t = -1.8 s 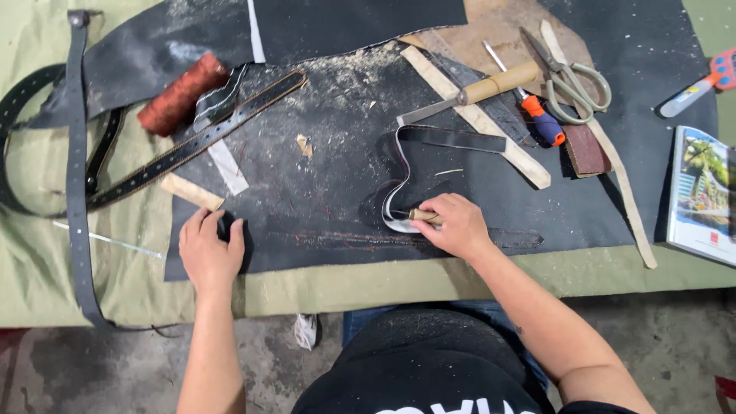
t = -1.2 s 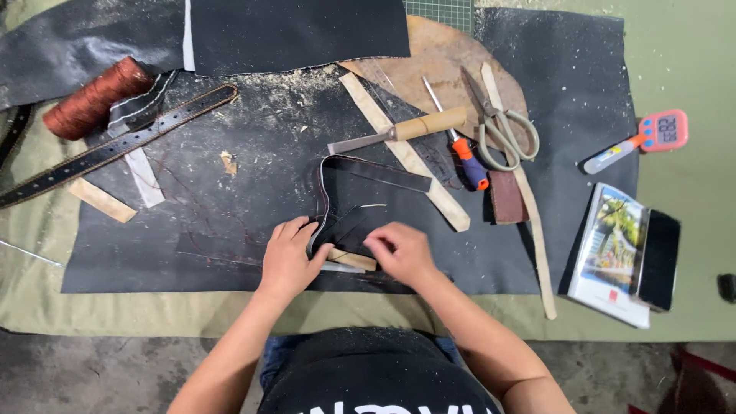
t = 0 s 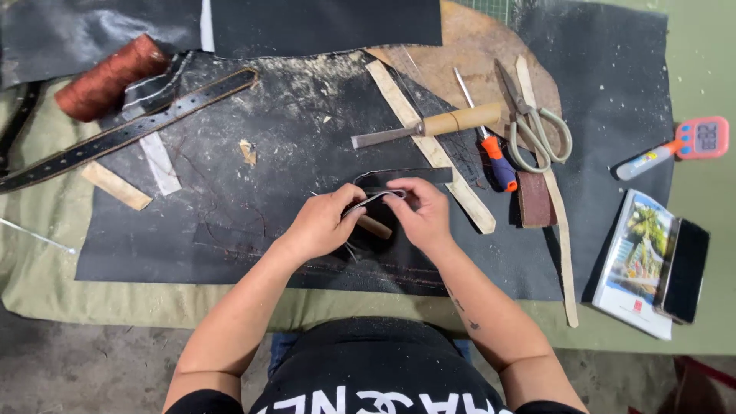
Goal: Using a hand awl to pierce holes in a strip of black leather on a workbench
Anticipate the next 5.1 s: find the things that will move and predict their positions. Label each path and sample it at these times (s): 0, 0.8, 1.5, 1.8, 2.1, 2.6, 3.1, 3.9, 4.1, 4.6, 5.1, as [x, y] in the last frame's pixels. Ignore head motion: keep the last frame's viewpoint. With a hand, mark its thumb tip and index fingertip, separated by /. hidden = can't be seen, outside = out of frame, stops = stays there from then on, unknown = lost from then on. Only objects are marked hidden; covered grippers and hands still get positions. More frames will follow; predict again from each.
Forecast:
wooden-handled awl: [368, 223] [368, 223] [368, 223] [368, 223] [368, 223] [368, 223] [368, 223] [368, 223] [368, 223] [368, 223] [365, 261]
black leather strip with stitching: [391, 192] [380, 210] [403, 184] [385, 188] [383, 196] [369, 173] [368, 171] [359, 186] [363, 182] stops
left hand: [361, 213]/[363, 201] [344, 209]/[349, 219] [283, 191]/[293, 206] [251, 193]/[260, 207] [322, 198]/[321, 176] [346, 192]/[343, 190] [354, 199]/[354, 197] [347, 207]/[355, 203] [347, 203]/[345, 213] [350, 208]/[338, 178] [339, 203]/[338, 201]
right hand: [384, 197]/[390, 185] [387, 212]/[389, 202] [409, 190]/[412, 175] [403, 188]/[403, 178] [391, 187]/[390, 189] [386, 167]/[392, 159] [369, 190]/[364, 185] [361, 203]/[361, 202] [360, 208]/[366, 210] [369, 192]/[371, 182] [379, 278]/[374, 259]

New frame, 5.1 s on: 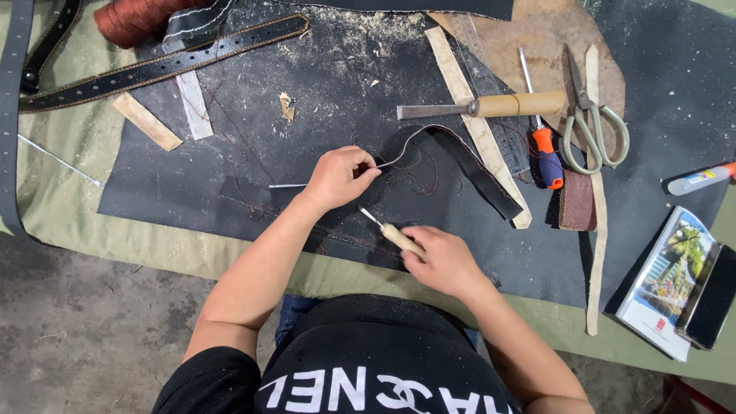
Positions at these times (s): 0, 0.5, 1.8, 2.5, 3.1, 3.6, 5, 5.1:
wooden-handled awl: [393, 235] [420, 207] [414, 194] [415, 193] [415, 193] [416, 190] [395, 179] [394, 183]
left hand: [374, 171]/[373, 169] [377, 172]/[377, 165] [375, 164]/[377, 159] [375, 165]/[376, 161] [375, 165]/[377, 157] [383, 155]/[385, 153] [376, 155]/[375, 159] [376, 154]/[374, 158]
right hand: [405, 254]/[401, 235] [426, 223]/[424, 207] [415, 212]/[417, 188] [415, 211]/[416, 184] [414, 210]/[414, 184] [413, 208]/[411, 179] [406, 192]/[401, 172] [402, 192]/[398, 171]

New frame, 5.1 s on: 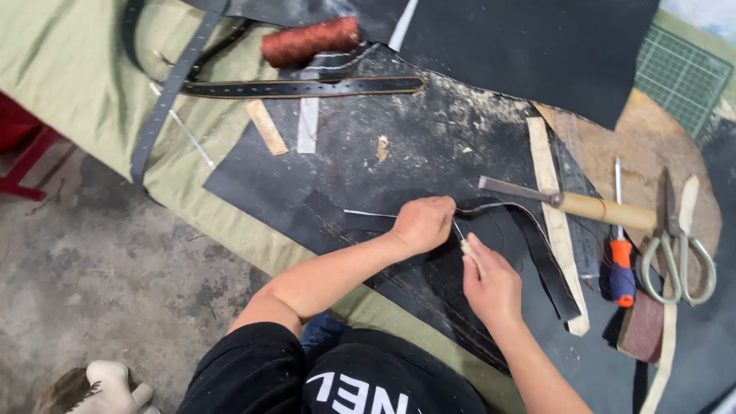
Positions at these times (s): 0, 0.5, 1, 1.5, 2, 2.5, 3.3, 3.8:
black leather strip with stitching: [476, 212] [478, 209] [479, 210] [483, 210] [481, 213] [486, 214] [491, 214] [491, 210]
left hand: [449, 213]/[447, 216] [446, 212]/[447, 215] [453, 216]/[453, 215] [453, 212]/[453, 213] [453, 216]/[454, 213] [459, 220]/[462, 217] [454, 207]/[467, 207] [455, 204]/[461, 208]
right hand: [465, 256]/[468, 236] [468, 257]/[472, 234] [464, 256]/[470, 238] [467, 253]/[469, 237] [463, 261]/[469, 240] [462, 262]/[470, 240] [472, 265]/[483, 243] [468, 262]/[479, 238]

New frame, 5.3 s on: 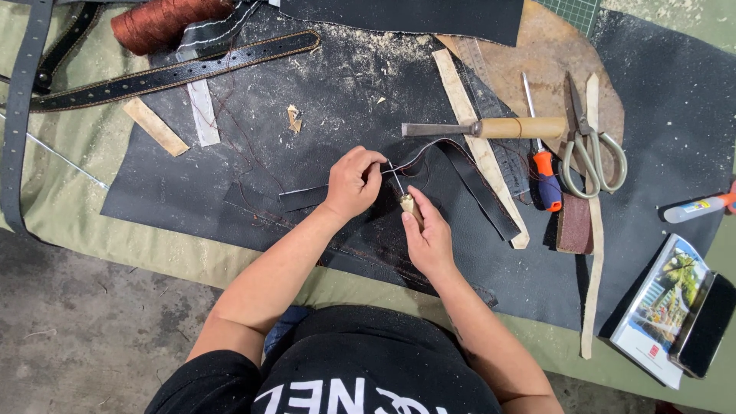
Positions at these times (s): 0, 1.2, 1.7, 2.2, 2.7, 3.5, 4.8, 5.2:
left hand: [376, 161]/[384, 161] [382, 162]/[385, 164] [382, 166]/[384, 171] [380, 158]/[383, 165] [384, 159]/[384, 164] [390, 170]/[392, 164] stops

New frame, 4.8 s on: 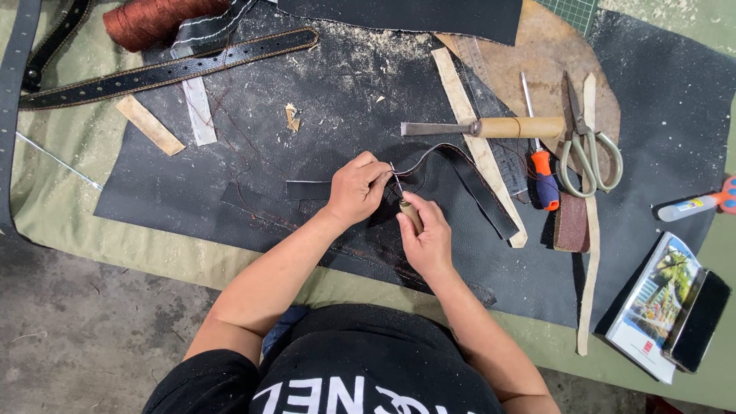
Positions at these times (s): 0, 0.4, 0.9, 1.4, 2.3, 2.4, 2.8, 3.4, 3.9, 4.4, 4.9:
left hand: [388, 169]/[389, 174] [387, 168]/[388, 175] [387, 166]/[388, 174] [387, 166]/[389, 176] [388, 167]/[392, 171] [388, 167]/[393, 172] [386, 169]/[381, 161] [387, 167]/[392, 166] [387, 169]/[392, 167] [390, 169]/[393, 168] [385, 168]/[390, 176]

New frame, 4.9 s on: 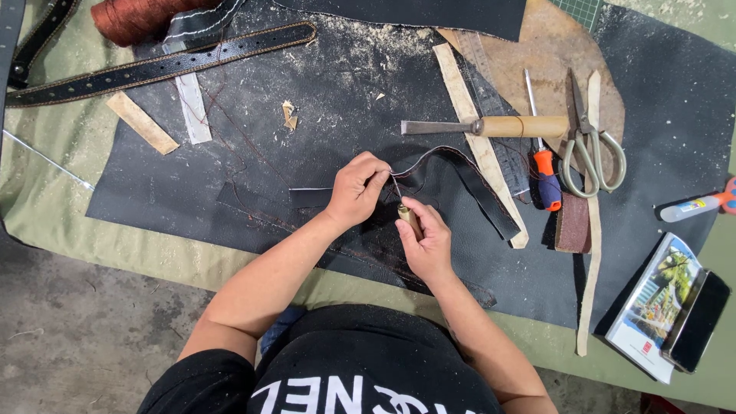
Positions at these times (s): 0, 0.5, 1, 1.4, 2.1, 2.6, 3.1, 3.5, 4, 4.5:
wooden-handled awl: [406, 213] [405, 213] [409, 216] [409, 215] [411, 217] [405, 211] [406, 212] [406, 213] [410, 222] [444, 204]
black leather strip with stitching: [419, 162] [419, 162] [418, 160] [417, 159] [419, 158] [412, 156] [411, 156] [411, 154] [400, 145] [400, 144]
left hand: [385, 169]/[390, 177] [382, 166]/[387, 175] [383, 167]/[386, 175] [384, 164]/[386, 174] [389, 168]/[387, 167] [381, 162]/[382, 171] [381, 163]/[382, 172] [381, 164]/[382, 171] [371, 152]/[375, 160] [373, 156]/[376, 160]
right hand: [399, 219]/[404, 198] [398, 218]/[400, 199] [405, 221]/[404, 202] [412, 222]/[402, 203] [409, 224]/[406, 203] [401, 219]/[400, 194] [414, 220]/[399, 199] [403, 222]/[401, 198] [407, 234]/[408, 209] [435, 210]/[446, 191]

